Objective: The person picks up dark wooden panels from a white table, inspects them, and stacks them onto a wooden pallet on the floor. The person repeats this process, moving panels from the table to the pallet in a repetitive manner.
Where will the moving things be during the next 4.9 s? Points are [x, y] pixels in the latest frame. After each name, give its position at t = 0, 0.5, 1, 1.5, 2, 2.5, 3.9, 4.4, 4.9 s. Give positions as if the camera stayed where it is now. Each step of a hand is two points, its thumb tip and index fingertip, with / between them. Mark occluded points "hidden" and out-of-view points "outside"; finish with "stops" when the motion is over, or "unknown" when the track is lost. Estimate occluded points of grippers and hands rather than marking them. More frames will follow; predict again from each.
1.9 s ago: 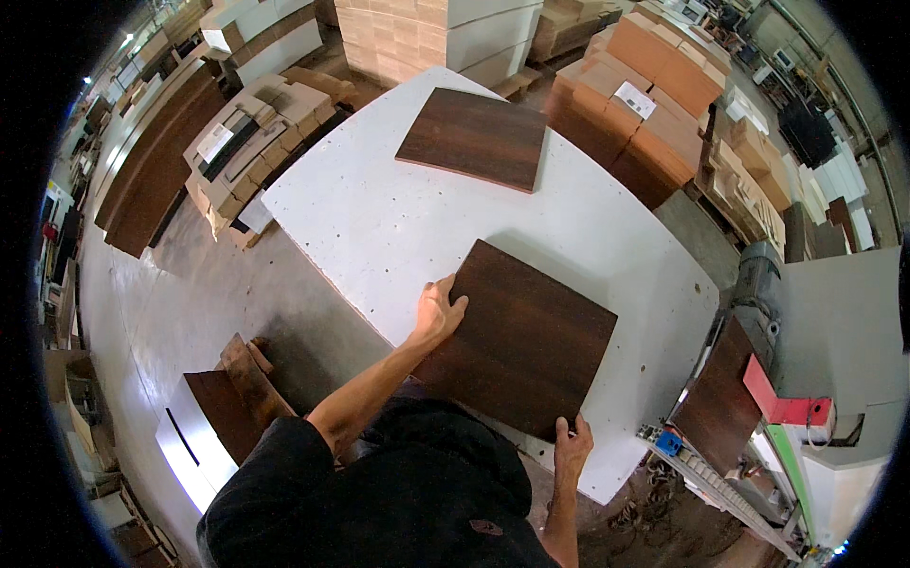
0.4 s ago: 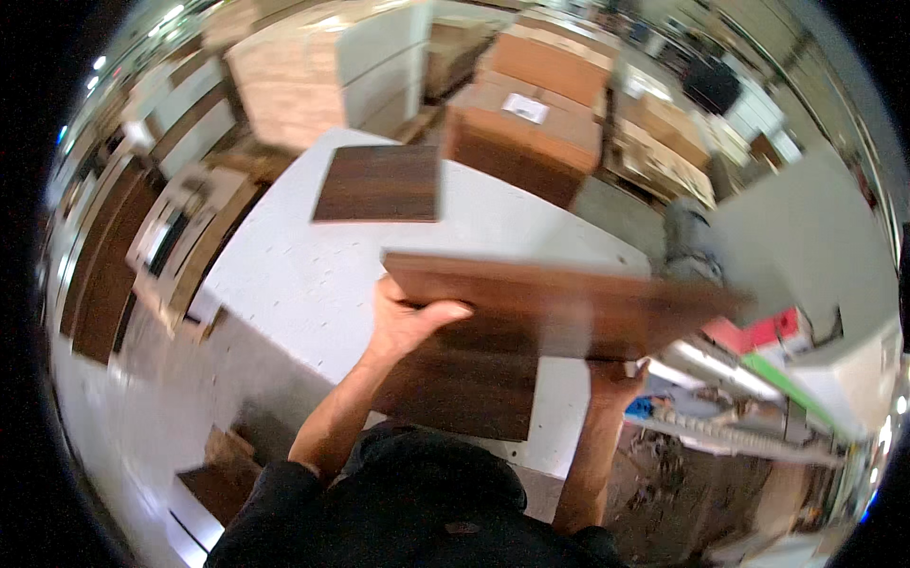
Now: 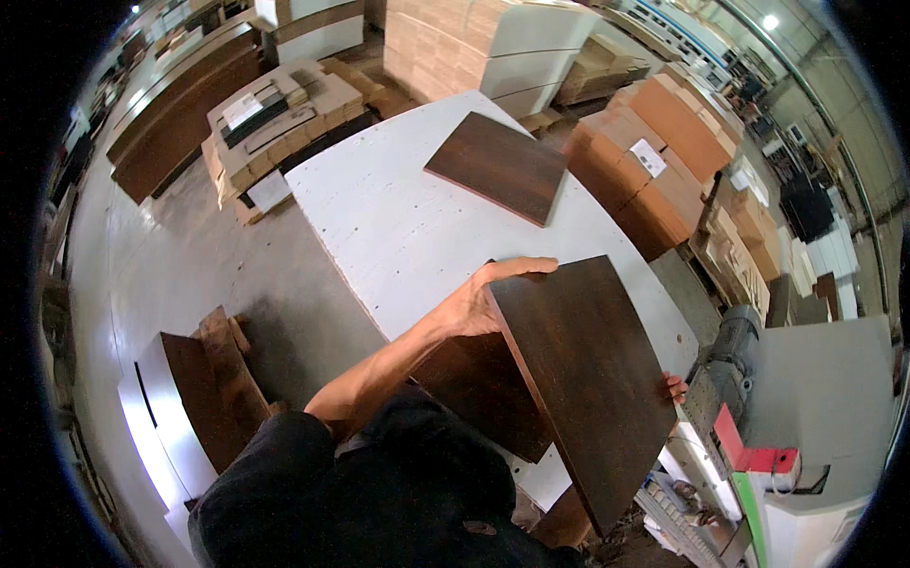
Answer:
dark wooden panel: [586, 376] [615, 332] [563, 332] [521, 357] [513, 368] [531, 375] hidden hidden hidden
dark wooden panel: hidden hidden hidden [737, 461] [737, 461] [737, 461] [590, 385] [538, 362] [562, 337]
left hand: [530, 339]/[557, 270] [548, 291]/[545, 233] [505, 219]/[502, 258] [497, 265]/[497, 252] [465, 320]/[459, 297] [463, 304]/[458, 276] [466, 305]/[458, 297] [450, 335]/[444, 320] [483, 320]/[473, 305]
right hand: [684, 406]/[685, 395] [675, 402]/[664, 380] [616, 431]/[605, 409] [545, 458]/[527, 467] [530, 444]/[553, 443] [613, 444]/[606, 436] [563, 435]/[582, 434] [548, 421]/[560, 420] [575, 400]/[576, 405]

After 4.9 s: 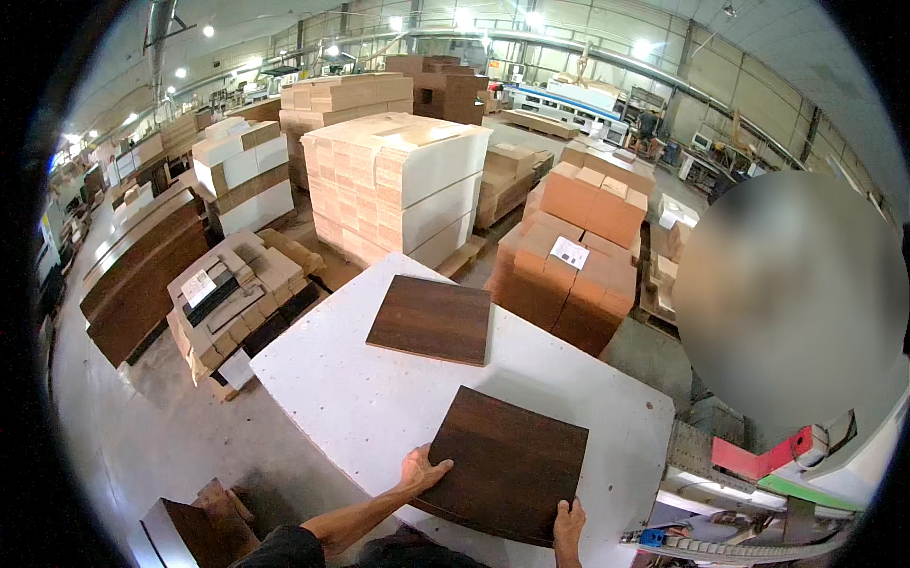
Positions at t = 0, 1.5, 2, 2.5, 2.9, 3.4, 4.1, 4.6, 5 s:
dark wooden panels (small stack): hidden hidden hidden hidden hidden hidden [440, 492] [464, 465] [520, 478]
dark wooden panel: [505, 463] [561, 475] [549, 468] [506, 473] [429, 466] hidden hidden hidden [512, 508]
dark wooden panel: hidden [738, 503] [697, 490] [611, 450] [512, 464] [474, 472] [453, 513] [482, 494] [522, 503]
left hand: [450, 462]/[439, 452] [439, 455]/[429, 450] [443, 453]/[432, 452] [449, 451]/[430, 449] [452, 451]/[438, 450] [424, 475]/[419, 477] [408, 527]/[395, 521] [434, 530]/[408, 492] [464, 521]/[417, 461]
right hand: [562, 500]/[567, 503] [693, 494]/[695, 492] [741, 506]/[748, 505] [692, 494]/[694, 496] [606, 501]/[617, 495] [548, 505]/[566, 490] [541, 489]/[533, 486] [583, 481]/[579, 457] [590, 483]/[600, 457]

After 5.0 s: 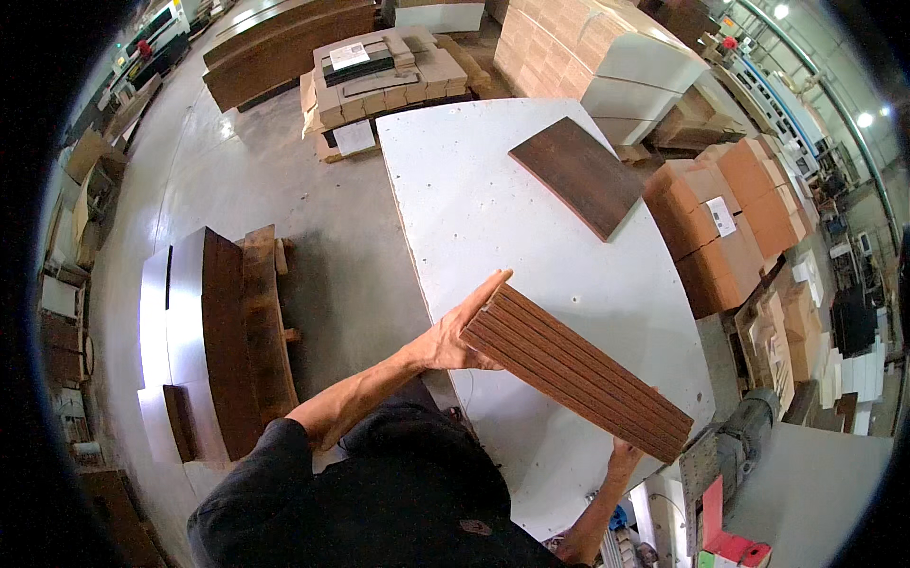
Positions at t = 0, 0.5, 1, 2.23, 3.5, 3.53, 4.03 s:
dark wooden panel: [567, 388] [580, 360] [571, 353] [299, 230] [194, 98] [190, 100] [148, 130]
left hand: [503, 367]/[506, 274] [513, 353]/[516, 289] [497, 355]/[484, 278] [268, 220]/[266, 211] [179, 105]/[174, 122] [177, 106]/[172, 123] [140, 139]/[137, 157]
right hand: [616, 420]/[642, 404] [615, 424]/[640, 408] [615, 415]/[628, 395] [431, 195]/[432, 216] [226, 67]/[233, 70] [222, 68]/[229, 70] [157, 104]/[163, 110]

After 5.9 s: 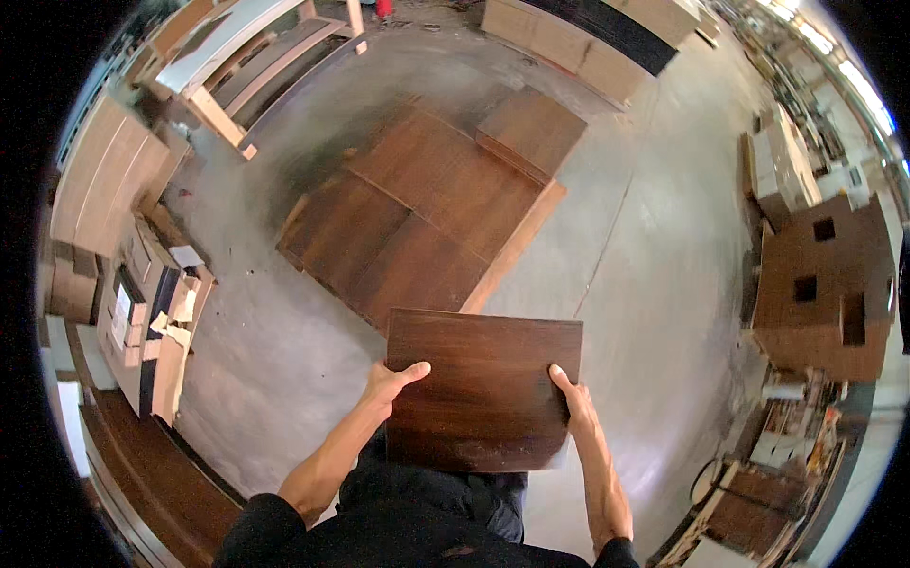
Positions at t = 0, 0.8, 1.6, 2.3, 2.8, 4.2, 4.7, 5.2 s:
dark wooden panel: [481, 389] [452, 225] [472, 200] [479, 193] [480, 197] stops
left hand: [428, 366]/[415, 353] [426, 250]/[412, 278] [441, 213]/[426, 237] [447, 213]/[429, 239] [439, 216]/[429, 230] [253, 444]/[257, 442] [219, 370]/[220, 367] [183, 331]/[182, 334]
right hand: [554, 370]/[553, 375] [473, 180]/[489, 174] [525, 187]/[530, 194] [530, 184]/[535, 188] [512, 204]/[527, 217] [389, 398]/[395, 398] [315, 363]/[324, 369] [224, 208]/[230, 208]

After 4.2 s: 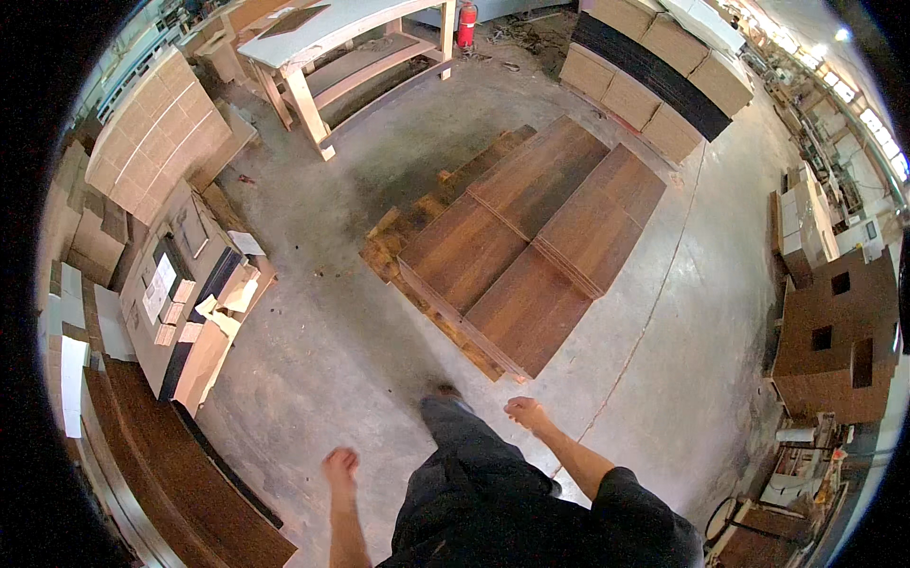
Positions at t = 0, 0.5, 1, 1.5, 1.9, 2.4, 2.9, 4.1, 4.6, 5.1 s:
left hand: [343, 451]/[346, 450] [308, 367]/[308, 364] [254, 318]/[251, 321] [278, 132]/[277, 134] [336, 81]/[339, 85] [359, 29]/[362, 33] outside/[382, 0] outside outside/[354, 6] [374, 5]/[365, 5]
right hand: [505, 410]/[507, 411] [421, 373]/[429, 380] [338, 198]/[342, 201] [362, 206]/[367, 217] [375, 176]/[377, 182] [428, 34]/[429, 39] [410, 2]/[412, 6] outside outside outside

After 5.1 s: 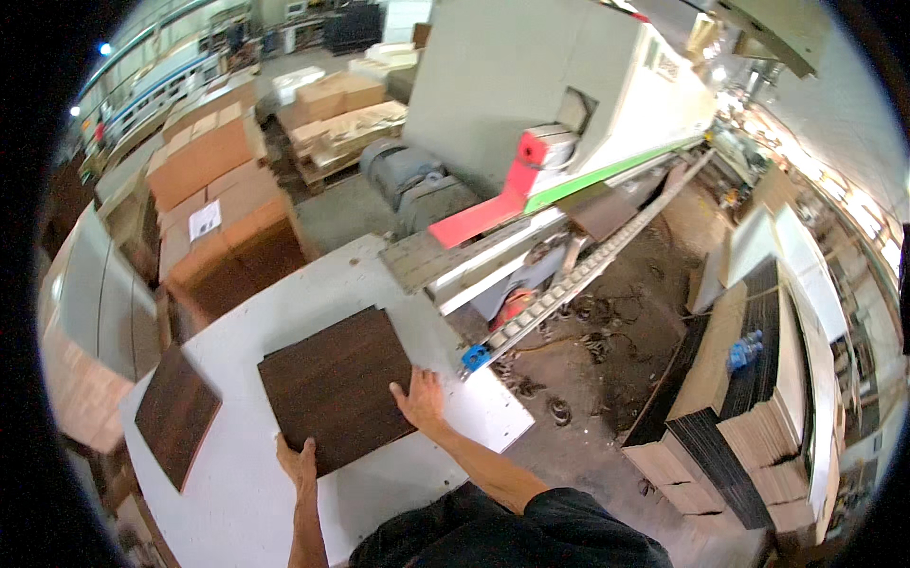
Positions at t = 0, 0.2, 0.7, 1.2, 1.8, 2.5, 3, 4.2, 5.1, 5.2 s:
dark wooden panel: hidden hidden hidden hidden hidden hidden hidden [359, 393] [324, 394] hidden
dark wooden panel: [338, 390] [338, 398] [346, 394] [344, 393] [344, 393] hidden hidden [359, 405] [328, 405] hidden
dark wooden panel: [597, 210] [597, 210] [597, 210] [597, 210] [426, 303] [313, 411] [328, 429] [344, 437] [315, 440] [318, 449]
left hand: [308, 443]/[289, 428] [313, 456]/[291, 441] [340, 482]/[294, 452] [319, 481]/[282, 458] [338, 410]/[328, 401] [282, 412]/[270, 413] [322, 446]/[294, 434] [298, 476]/[265, 437] [283, 467]/[245, 438] [284, 471]/[252, 448]
right hand: [392, 384]/[415, 365] [397, 396]/[416, 369] [416, 419]/[433, 387] [461, 333]/[447, 333] [424, 355]/[412, 354] [394, 387]/[405, 362] [405, 401]/[426, 376] [452, 411]/[453, 384] [415, 406]/[425, 376] [413, 412]/[413, 383]

